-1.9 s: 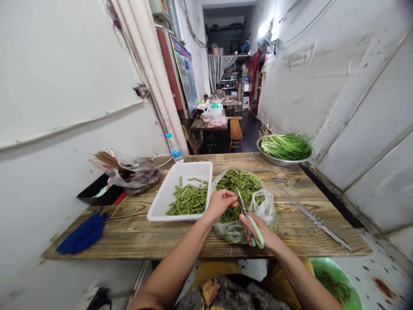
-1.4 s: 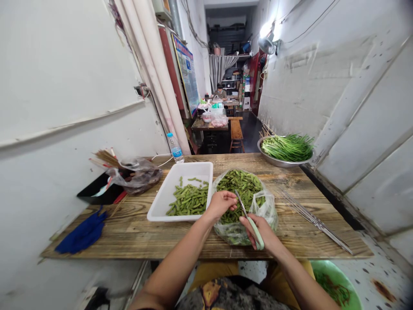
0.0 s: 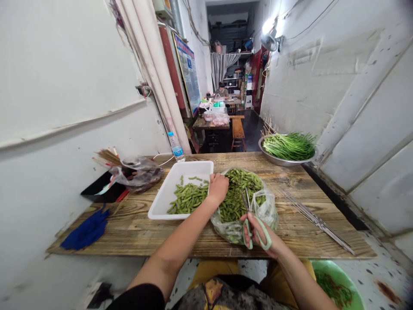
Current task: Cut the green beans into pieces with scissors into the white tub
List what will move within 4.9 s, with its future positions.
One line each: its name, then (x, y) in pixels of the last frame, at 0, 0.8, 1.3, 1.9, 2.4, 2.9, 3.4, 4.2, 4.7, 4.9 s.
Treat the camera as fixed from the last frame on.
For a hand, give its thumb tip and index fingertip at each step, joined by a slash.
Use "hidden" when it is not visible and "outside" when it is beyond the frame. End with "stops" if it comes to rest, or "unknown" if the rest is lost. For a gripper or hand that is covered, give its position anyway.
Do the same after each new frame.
green bean pod: hidden (235, 200) (235, 192) (238, 203) (211, 189) hidden hidden hidden hidden hidden
left hand: (225, 182)/(229, 187) (239, 198)/(237, 206) (234, 191)/(228, 193) (240, 199)/(232, 201) (214, 191)/(210, 192) (236, 183)/(236, 185) (236, 180)/(238, 179) (239, 200)/(240, 204) (233, 192)/(228, 193) (235, 194)/(229, 196)
right hand: (248, 212)/(243, 220) (240, 217)/(244, 225) (245, 212)/(239, 220) (245, 210)/(239, 219) (242, 212)/(239, 220) (253, 212)/(247, 219) (251, 213)/(246, 220) (242, 217)/(247, 226) (244, 212)/(239, 220) (243, 213)/(240, 220)

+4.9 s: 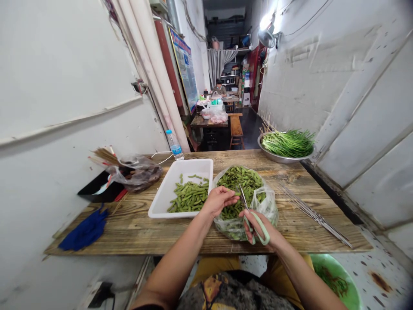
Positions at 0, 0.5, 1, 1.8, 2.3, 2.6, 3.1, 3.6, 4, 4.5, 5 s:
scissors with pale green handles: (248, 214) (249, 214) (258, 215) (249, 214) (249, 214) (248, 213) (250, 213) (259, 212) (257, 213) (248, 214) (248, 215)
green bean pod: (236, 195) (210, 182) hidden hidden hidden hidden hidden hidden hidden hidden hidden
green bean pod: hidden hidden hidden hidden hidden hidden hidden hidden (235, 187) (238, 196) (234, 196)
left hand: (235, 191)/(230, 193) (212, 184)/(211, 183) (247, 178)/(248, 180) (239, 197)/(238, 196) (234, 189)/(228, 189) (234, 190)/(228, 191) (200, 181)/(202, 175) (244, 174)/(245, 174) (240, 184)/(238, 182) (241, 192)/(238, 191) (234, 194)/(236, 194)
right hand: (244, 209)/(241, 216) (245, 210)/(242, 217) (258, 208)/(251, 216) (240, 212)/(243, 219) (245, 210)/(242, 218) (243, 208)/(241, 217) (248, 207)/(243, 216) (257, 208)/(253, 216) (252, 207)/(249, 215) (241, 209)/(242, 218) (242, 212)/(243, 221)

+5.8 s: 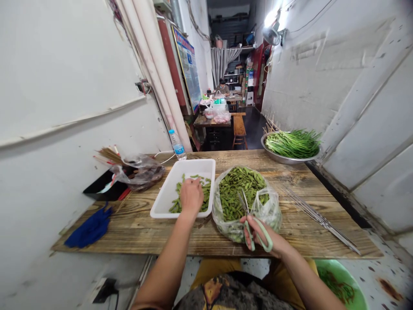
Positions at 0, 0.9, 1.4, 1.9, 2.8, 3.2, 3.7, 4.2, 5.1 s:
green bean pod: hidden (237, 188) (239, 198) (237, 193) (236, 202) hidden hidden hidden hidden
left hand: (201, 185)/(202, 179) (238, 190)/(239, 189) (243, 199)/(242, 198) (243, 196)/(238, 194) (241, 199)/(237, 208) (209, 184)/(208, 176) (234, 187)/(233, 189) (239, 197)/(239, 199) (240, 192)/(231, 195)
right hand: (246, 215)/(243, 224) (255, 213)/(249, 222) (246, 217)/(247, 224) (243, 220)/(250, 229) (243, 219)/(249, 228) (253, 211)/(246, 218) (257, 213)/(250, 220) (245, 214)/(246, 224) (247, 213)/(243, 220)

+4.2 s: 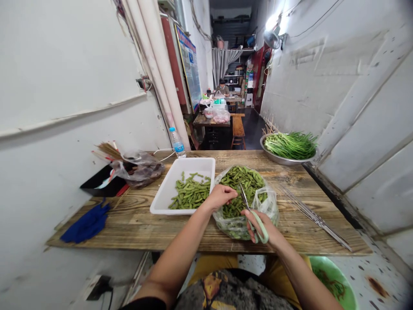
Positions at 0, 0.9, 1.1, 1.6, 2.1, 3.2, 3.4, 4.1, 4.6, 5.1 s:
left hand: (239, 194)/(238, 197) (239, 189)/(230, 193) (240, 192)/(231, 195) (228, 182)/(230, 184) (242, 189)/(242, 193) (241, 189)/(233, 193) (238, 190)/(233, 194) (225, 178)/(227, 183) (239, 195)/(240, 197) (239, 196)/(239, 199)
right hand: (244, 211)/(245, 220) (246, 210)/(242, 217) (245, 210)/(244, 219) (252, 208)/(245, 215) (250, 210)/(248, 217) (247, 209)/(243, 216) (245, 210)/(245, 218) (251, 212)/(247, 219) (246, 210)/(246, 218) (244, 211)/(246, 221)

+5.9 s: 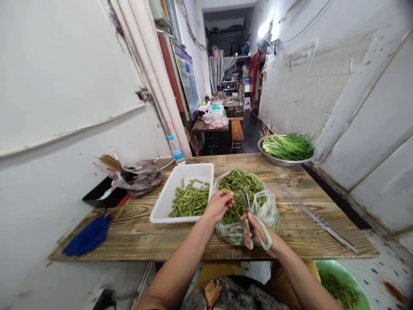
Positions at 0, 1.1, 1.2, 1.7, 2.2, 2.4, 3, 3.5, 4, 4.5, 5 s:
green bean pod: hidden hidden hidden (233, 197) (234, 202) (234, 197) (235, 204) (203, 186) hidden hidden hidden
left hand: (236, 192)/(231, 194) (224, 189)/(226, 193) (224, 189)/(226, 193) (235, 192)/(233, 194) (235, 194)/(233, 196) (231, 191)/(230, 194) (238, 201)/(235, 201) (209, 189)/(210, 184) unknown
right hand: (247, 212)/(242, 219) (248, 212)/(243, 220) (249, 214)/(244, 221) (246, 213)/(243, 221) (242, 214)/(240, 223) (242, 215)/(240, 223) (242, 217)/(244, 227) (245, 215)/(242, 223) (251, 214)/(247, 222) (243, 215)/(243, 223) (238, 221)/(245, 230)

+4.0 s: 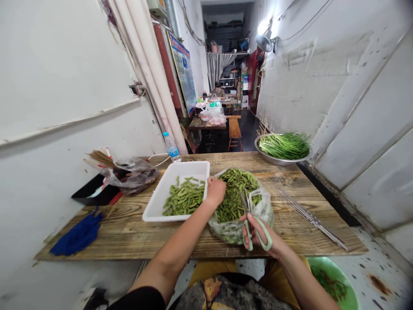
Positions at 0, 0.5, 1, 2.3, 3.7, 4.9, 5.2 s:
right hand: (246, 213)/(242, 220) (238, 214)/(238, 222) (233, 220)/(240, 229) (244, 209)/(238, 217) (240, 212)/(236, 218) (242, 209)/(238, 216) (246, 209)/(241, 216)

